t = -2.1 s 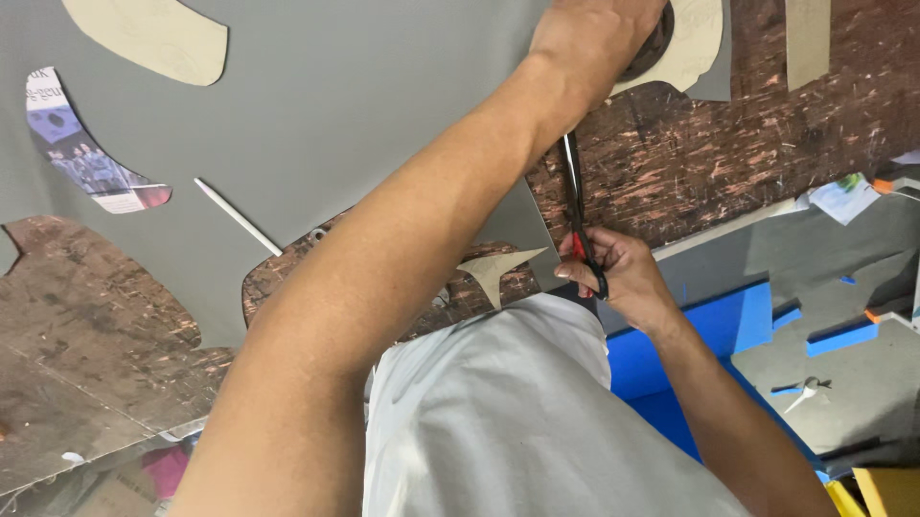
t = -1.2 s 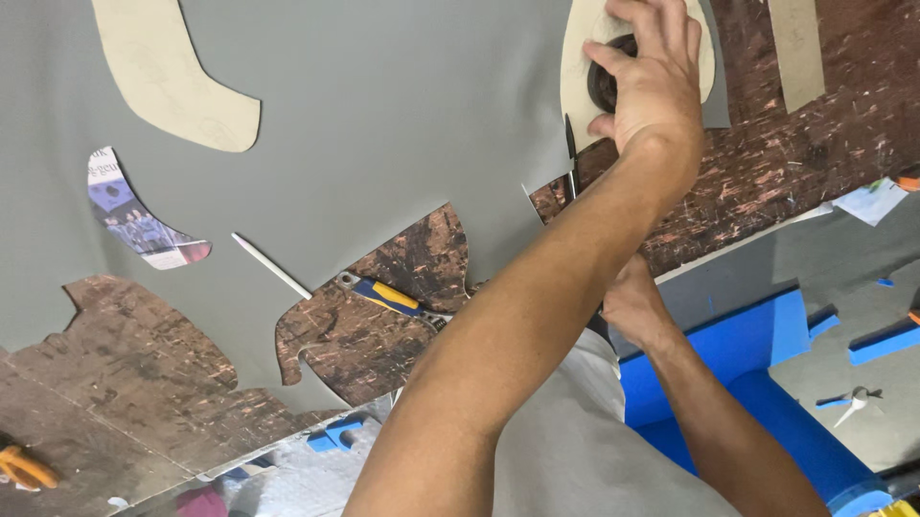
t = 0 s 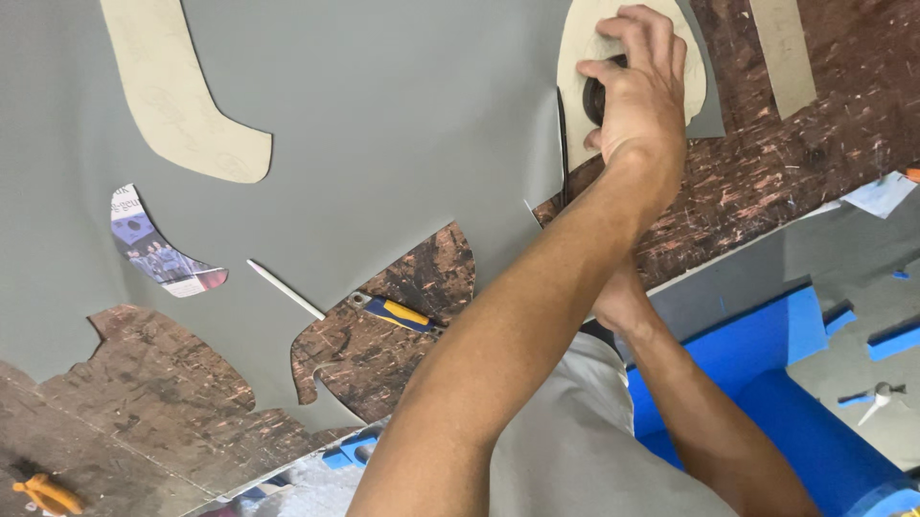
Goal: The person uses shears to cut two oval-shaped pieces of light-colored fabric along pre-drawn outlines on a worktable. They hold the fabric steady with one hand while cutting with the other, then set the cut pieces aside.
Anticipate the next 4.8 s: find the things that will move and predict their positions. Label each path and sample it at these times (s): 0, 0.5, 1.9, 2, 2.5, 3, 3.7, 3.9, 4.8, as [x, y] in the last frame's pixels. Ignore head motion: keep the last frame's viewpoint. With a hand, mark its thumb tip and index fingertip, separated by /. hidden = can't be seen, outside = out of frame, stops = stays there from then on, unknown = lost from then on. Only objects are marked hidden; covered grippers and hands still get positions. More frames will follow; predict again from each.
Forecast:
black shears with red handle: [563, 158] [553, 159] [528, 117] [525, 110] [512, 79] [511, 60] [591, 31] [630, 96] [634, 161]
cream oval template piece: [624, 80] [624, 80] [624, 80] [624, 80] [624, 80] [624, 80] [624, 80] [624, 80] [625, 59]
left hand: [579, 134]/[633, 34] [578, 135]/[635, 28] [575, 136]/[631, 29] [576, 136]/[632, 26] [576, 134]/[634, 25] [576, 132]/[632, 25] [686, 92]/[694, 11] [561, 145]/[556, 105] [604, 188]/[587, 133]
right hand: [549, 265]/[563, 223] [531, 233]/[533, 222] [476, 161]/[486, 175] [474, 152]/[483, 166] [461, 109]/[462, 130] [455, 86]/[453, 109] [537, 101]/[555, 115] [591, 180]/[595, 162] [629, 214]/[652, 198]

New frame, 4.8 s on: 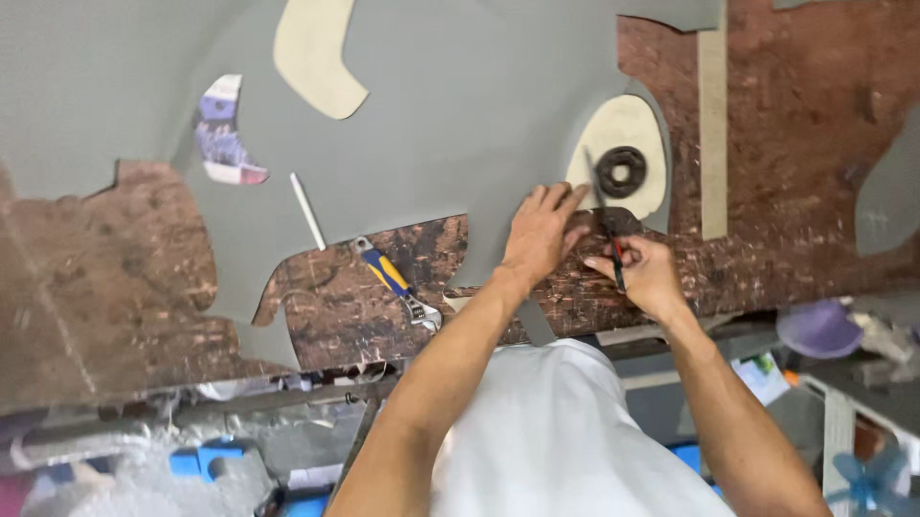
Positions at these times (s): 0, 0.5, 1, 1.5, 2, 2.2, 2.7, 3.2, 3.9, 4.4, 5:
black shears with red handle: [605, 224] [754, 183] [746, 184] [743, 179] [741, 138] [738, 142] [728, 148] stops
cream oval template piece: [621, 152] [620, 157] [496, 142] [502, 148] [509, 154] [509, 158] [509, 158] [510, 156] [497, 157] [494, 170] [509, 154]
oval fabric cutout, gray with cream back: hidden hidden hidden hidden hidden hidden hidden [559, 184] [568, 118] [431, 141] [401, 155]
blue and yellow adjustable wrench: [394, 281] [394, 281] [394, 281] [394, 281] [394, 281] [394, 281] [392, 273] [193, 226] [177, 201] stops
left hand: [581, 229]/[583, 185] [596, 207]/[598, 172] [504, 179]/[512, 173] [547, 205]/[561, 216] [537, 206]/[512, 176] [489, 229]/[452, 211] [407, 299]/[376, 291] [200, 255]/[152, 244] [501, 215]/[505, 177] [414, 210]/[396, 176] [377, 190]/[394, 145]
right hand: [590, 260]/[608, 256] [726, 227]/[745, 226] [721, 227]/[737, 224] [723, 228]/[738, 223] [722, 192]/[768, 136] [734, 201]/[767, 140] [550, 125]/[562, 94] [535, 128]/[548, 106] [570, 85]/[581, 83] [493, 89]/[494, 74] [553, 176]/[565, 170]

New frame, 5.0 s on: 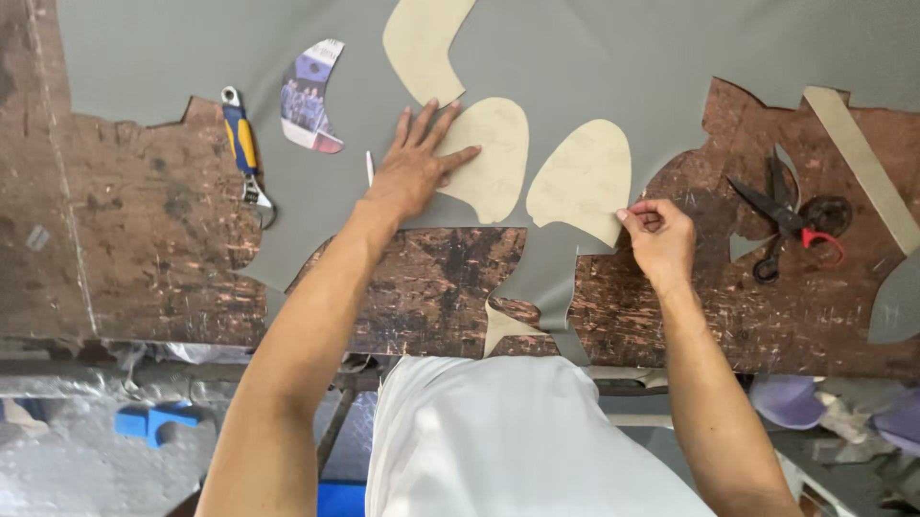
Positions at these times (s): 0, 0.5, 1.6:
oval fabric cutout, gray with cream back: [484, 158] [484, 156] [440, 155]
left hand: [452, 187]/[480, 147] [493, 210]/[494, 148] [456, 161]/[474, 118]

